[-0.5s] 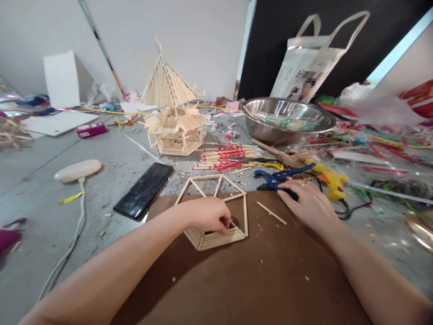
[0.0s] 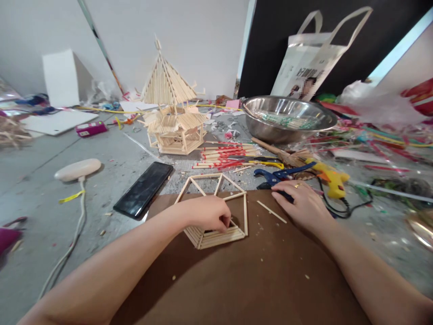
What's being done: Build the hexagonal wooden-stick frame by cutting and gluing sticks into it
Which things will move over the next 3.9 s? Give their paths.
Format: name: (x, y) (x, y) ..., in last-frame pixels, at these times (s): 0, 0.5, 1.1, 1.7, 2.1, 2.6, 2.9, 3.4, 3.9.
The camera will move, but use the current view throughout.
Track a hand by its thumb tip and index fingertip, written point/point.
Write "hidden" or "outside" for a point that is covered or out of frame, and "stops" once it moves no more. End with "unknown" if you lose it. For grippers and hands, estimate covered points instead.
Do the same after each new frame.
longer wooden stick: (271, 211) (268, 209) (267, 200) (253, 218) (226, 219) (225, 220) stops
short wooden stick: (228, 228) (229, 227) (224, 175) (226, 206) (228, 229) (223, 229) stops
left hand: (227, 231)/(225, 231) (225, 230)/(223, 230) (222, 185)/(223, 187) (248, 225)/(240, 225) (225, 230)/(217, 228) (221, 230)/(212, 228) stops
right hand: (275, 193)/(272, 191) (273, 209)/(275, 213) (273, 203)/(267, 202) (256, 222)/(251, 218) (257, 219)/(251, 217) (257, 219)/(251, 218) (257, 219)/(252, 218) (251, 237)/(234, 229) (251, 241)/(233, 231)

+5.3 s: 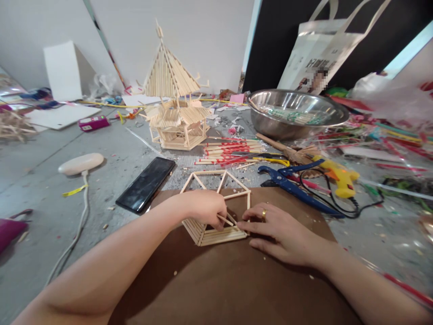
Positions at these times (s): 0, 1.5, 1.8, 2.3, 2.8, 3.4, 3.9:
yellow hot glue gun: (342, 175) (342, 175) (342, 175) (342, 172) (337, 170) (326, 165) (298, 180)
longer wooden stick: (226, 219) (227, 220) (233, 199) (233, 185) (228, 175) (242, 196) (253, 207)
short wooden stick: (223, 228) (223, 229) (234, 211) (241, 195) (237, 182) (247, 194) hidden
left hand: (221, 230)/(216, 227) (223, 229)/(215, 228) (233, 212)/(227, 214) (241, 199)/(236, 202) (238, 184)/(234, 189) (238, 200)/(236, 203) (245, 214)/(243, 215)
right hand: (255, 241)/(238, 229) (298, 184)/(302, 182) (292, 188)/(301, 187) (335, 177)/(346, 179) unknown

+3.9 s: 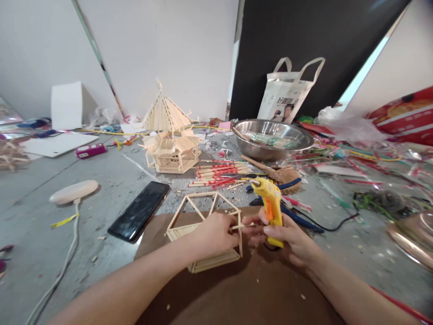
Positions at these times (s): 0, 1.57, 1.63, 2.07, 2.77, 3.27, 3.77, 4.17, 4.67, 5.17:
yellow hot glue gun: (271, 200) (272, 207) (273, 204) (316, 183) (310, 185) stops
blue cutting pliers: (288, 208) (288, 208) (288, 208) (288, 208) (288, 208) (272, 201) (293, 178) (276, 195) (299, 202) (261, 218)
longer wooden stick: (242, 227) (254, 218) stops
short wooden stick: hidden (217, 195) (218, 196) (221, 199) (223, 201) (225, 200) (231, 203) (244, 221) (247, 215) (238, 212)
left hand: (235, 234)/(234, 235) (220, 191)/(216, 195) (221, 193)/(218, 196) (224, 198)/(222, 201) (225, 202)/(223, 205) (226, 203)/(225, 207) (228, 205)/(229, 209) (242, 222)/(244, 228) (246, 219)/(248, 227) (235, 216)/(238, 218)
right hand: (265, 229)/(266, 222) (264, 217)/(261, 213) (266, 212)/(262, 211) (309, 187)/(304, 183) (310, 189)/(314, 198) (278, 209)/(276, 202) (303, 194)/(294, 187) (284, 226)/(273, 215) (280, 229)/(267, 203) (268, 233)/(257, 209)

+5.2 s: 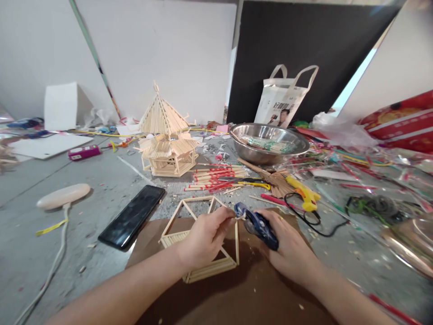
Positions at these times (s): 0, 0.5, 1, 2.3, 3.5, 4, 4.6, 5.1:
yellow hot glue gun: (305, 194) (305, 194) (305, 194) (305, 194) (305, 194) (304, 191) (278, 200) (267, 227)
blue cutting pliers: (258, 225) (258, 226) (257, 227) (257, 226) (252, 208) stops
short wooden stick: (235, 218) hidden hidden hidden (226, 205) (219, 205) (216, 204) (213, 199)
left hand: (231, 222)/(235, 224) (232, 224)/(238, 229) (231, 225)/(239, 227) (235, 224)/(238, 229) (227, 207)/(226, 216) (225, 203)/(220, 208) (218, 196)/(213, 204) (213, 194)/(210, 200)
right hand: (265, 239)/(254, 214) (264, 241)/(251, 218) (264, 240)/(253, 219) (261, 241)/(254, 223) (281, 200)/(283, 192) (311, 197)/(310, 198) (284, 207)/(282, 212) (262, 237)/(260, 232)

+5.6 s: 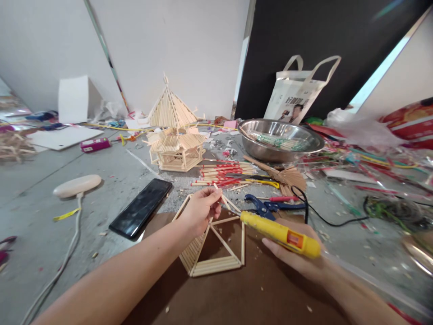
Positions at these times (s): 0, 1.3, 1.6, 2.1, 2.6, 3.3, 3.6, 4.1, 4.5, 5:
yellow hot glue gun: (284, 236) (284, 236) (284, 236) (302, 218) (300, 220) (299, 220) (295, 220) (341, 190) (317, 194) (313, 195)
short wooden stick: (223, 198) (223, 199) (223, 198) (229, 208) (233, 214) (233, 214) (233, 213) (237, 208) (233, 235) (223, 253)
left hand: (223, 190)/(219, 198) (225, 190)/(219, 198) (225, 190)/(220, 199) (236, 203)/(230, 206) (239, 211)/(235, 214) (239, 211)/(235, 215) (238, 210)/(235, 214) (238, 213)/(237, 217) (230, 239)/(229, 239) (226, 257)/(223, 254)
right hand: (267, 243)/(280, 249) (267, 242)/(280, 248) (267, 242)/(281, 250) (278, 224)/(282, 238) (277, 226)/(284, 241) (276, 225)/(284, 242) (274, 226)/(282, 241) (320, 197)/(315, 194) (313, 193)/(315, 200) (305, 194)/(321, 208)

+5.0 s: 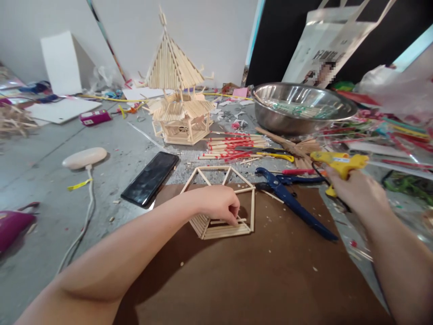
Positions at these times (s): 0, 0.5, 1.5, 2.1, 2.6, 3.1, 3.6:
short wooden stick: (233, 221) (226, 223) stops
left hand: (237, 225)/(234, 222) (234, 227)/(229, 224) (231, 227)/(225, 224) (231, 225)/(226, 223) (230, 225)/(232, 225) (231, 226)/(226, 224) (230, 226)/(225, 225)

